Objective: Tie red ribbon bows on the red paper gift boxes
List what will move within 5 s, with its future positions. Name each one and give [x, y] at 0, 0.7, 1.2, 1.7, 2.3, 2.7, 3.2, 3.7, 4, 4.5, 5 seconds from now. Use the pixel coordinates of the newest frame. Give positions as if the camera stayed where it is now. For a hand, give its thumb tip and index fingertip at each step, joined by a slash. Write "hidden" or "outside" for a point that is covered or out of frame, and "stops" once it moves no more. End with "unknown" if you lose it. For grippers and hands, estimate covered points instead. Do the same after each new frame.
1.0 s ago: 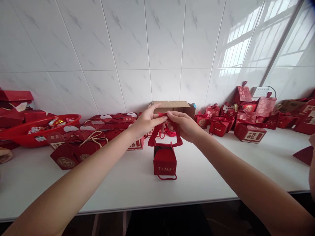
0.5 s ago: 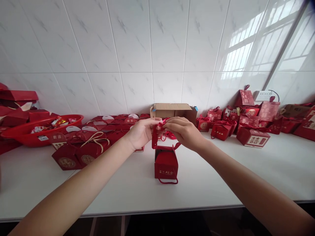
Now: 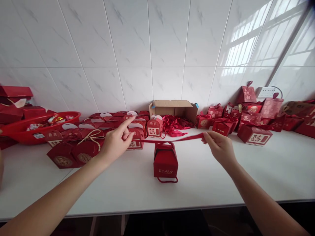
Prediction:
red gift box with round gold emblem: [165, 162] [165, 162] [165, 162] [165, 162] [165, 162] [165, 162] [165, 170] stops
red satin ribbon: [167, 142] [165, 153] [165, 152] [166, 153] [170, 150] [164, 149] [160, 154] [168, 148] [164, 150] stops
left hand: [132, 134]/[134, 118] [160, 153]/[153, 151] [157, 151]/[147, 159] [162, 153]/[157, 147] [165, 142]/[160, 135] [158, 148]/[153, 154] [161, 145]/[159, 160] [167, 146]/[165, 141] [162, 153]/[161, 155] [159, 153]/[162, 154] [161, 150]/[161, 147]
right hand: [205, 134]/[202, 139] [173, 150]/[175, 154] [178, 150]/[184, 155] [182, 143]/[184, 151] [168, 148]/[165, 146] [166, 147]/[165, 152] [165, 152]/[162, 154] [166, 147]/[173, 158] [166, 147]/[172, 147] [168, 153]/[164, 155] [166, 150]/[163, 156]

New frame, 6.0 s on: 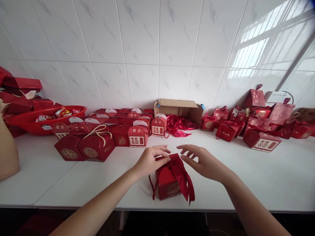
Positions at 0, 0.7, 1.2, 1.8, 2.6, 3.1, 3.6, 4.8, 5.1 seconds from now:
red gift box with round gold emblem: [169, 180] [168, 174] [169, 175] [170, 174] [169, 174] [168, 176] [168, 176] [224, 136] [224, 136]
red satin ribbon: [177, 167] [174, 166] [175, 167] [174, 166] [175, 159] [174, 160] [174, 159] [226, 126] [226, 126]
left hand: [171, 159]/[173, 161] [163, 151]/[163, 157] [170, 156]/[166, 161] [170, 153]/[163, 156] [176, 159]/[161, 154] [176, 155]/[162, 157] [175, 158]/[161, 154] [176, 169]/[175, 157] [182, 162]/[178, 150]
right hand: [184, 158]/[176, 151] [184, 163]/[168, 165] [181, 162]/[168, 167] [181, 161]/[168, 165] [175, 147]/[181, 151] [178, 148]/[181, 151] [179, 151]/[187, 153] [203, 157]/[209, 149] [182, 152]/[190, 145]

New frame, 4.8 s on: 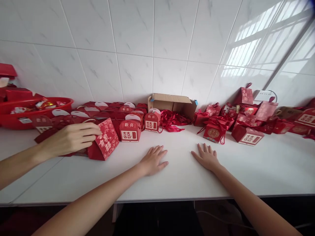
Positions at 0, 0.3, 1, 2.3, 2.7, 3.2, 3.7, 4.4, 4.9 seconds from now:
bunch of red ribbons: [172, 120] [172, 120] [172, 120] [172, 120] [169, 118] [170, 118] [167, 118] [165, 119] [162, 125]
left hand: [167, 163]/[166, 152] [173, 157]/[169, 146] [175, 144]/[164, 131] [175, 144]/[166, 130] [174, 143]/[166, 131] [174, 143]/[165, 131] [174, 143]/[164, 132] [174, 144]/[164, 132] [162, 141]/[155, 128]
right hand: [193, 151]/[198, 144] [173, 147]/[181, 140] [168, 136]/[176, 127] [165, 128]/[171, 118] [167, 123]/[167, 120] [158, 121]/[158, 114] [159, 120]/[160, 120] [159, 122]/[160, 122] [162, 134]/[163, 135]

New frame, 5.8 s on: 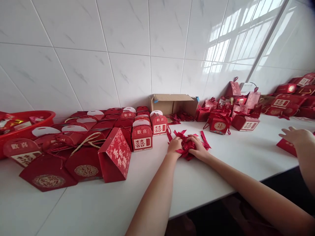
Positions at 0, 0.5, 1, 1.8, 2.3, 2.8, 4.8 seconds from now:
bunch of red ribbons: [188, 146] [186, 143] [187, 140] [187, 140] [183, 142] [190, 140] [196, 143]
left hand: [185, 145]/[185, 144] [184, 147]/[184, 145] [186, 145]/[186, 146] [184, 145]/[185, 147] [175, 143]/[174, 138] [173, 135]/[172, 133] [177, 138]/[175, 138]
right hand: [191, 149]/[186, 142] [184, 123]/[185, 121] [171, 120]/[171, 120] [174, 120]/[175, 117] [185, 118]/[182, 120] [187, 119]/[184, 121] unknown

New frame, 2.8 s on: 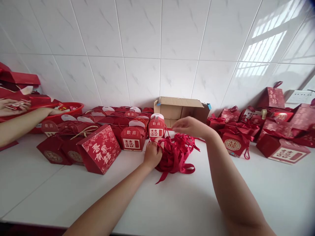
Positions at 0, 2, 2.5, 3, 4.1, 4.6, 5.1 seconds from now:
bunch of red ribbons: [176, 155] [173, 161] stops
red gift box with double-happiness label: [133, 138] [133, 138] [138, 139] [151, 147] [146, 143] [154, 143] [154, 143]
left hand: [163, 144]/[164, 141] [163, 148]/[162, 147] [141, 135]/[134, 132] [147, 145]/[152, 137] [166, 151]/[165, 152] [153, 143]/[154, 145] [153, 142]/[155, 137]

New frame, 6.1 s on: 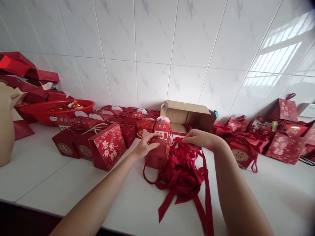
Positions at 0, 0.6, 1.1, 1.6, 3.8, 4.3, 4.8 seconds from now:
long red satin ribbon: [205, 167] [203, 167] [198, 170] [197, 171] [175, 167] [176, 169] [176, 170]
left hand: [160, 144]/[163, 136] [160, 144]/[162, 137] [160, 143]/[164, 140] [163, 141]/[164, 139] [147, 131]/[150, 133] [147, 131]/[151, 133] [149, 132]/[149, 137]
right hand: [181, 142]/[193, 147] [180, 141]/[193, 147] [176, 145]/[188, 147] [176, 146]/[185, 149] [159, 138]/[163, 144] [157, 139]/[162, 145] [158, 142]/[161, 145]

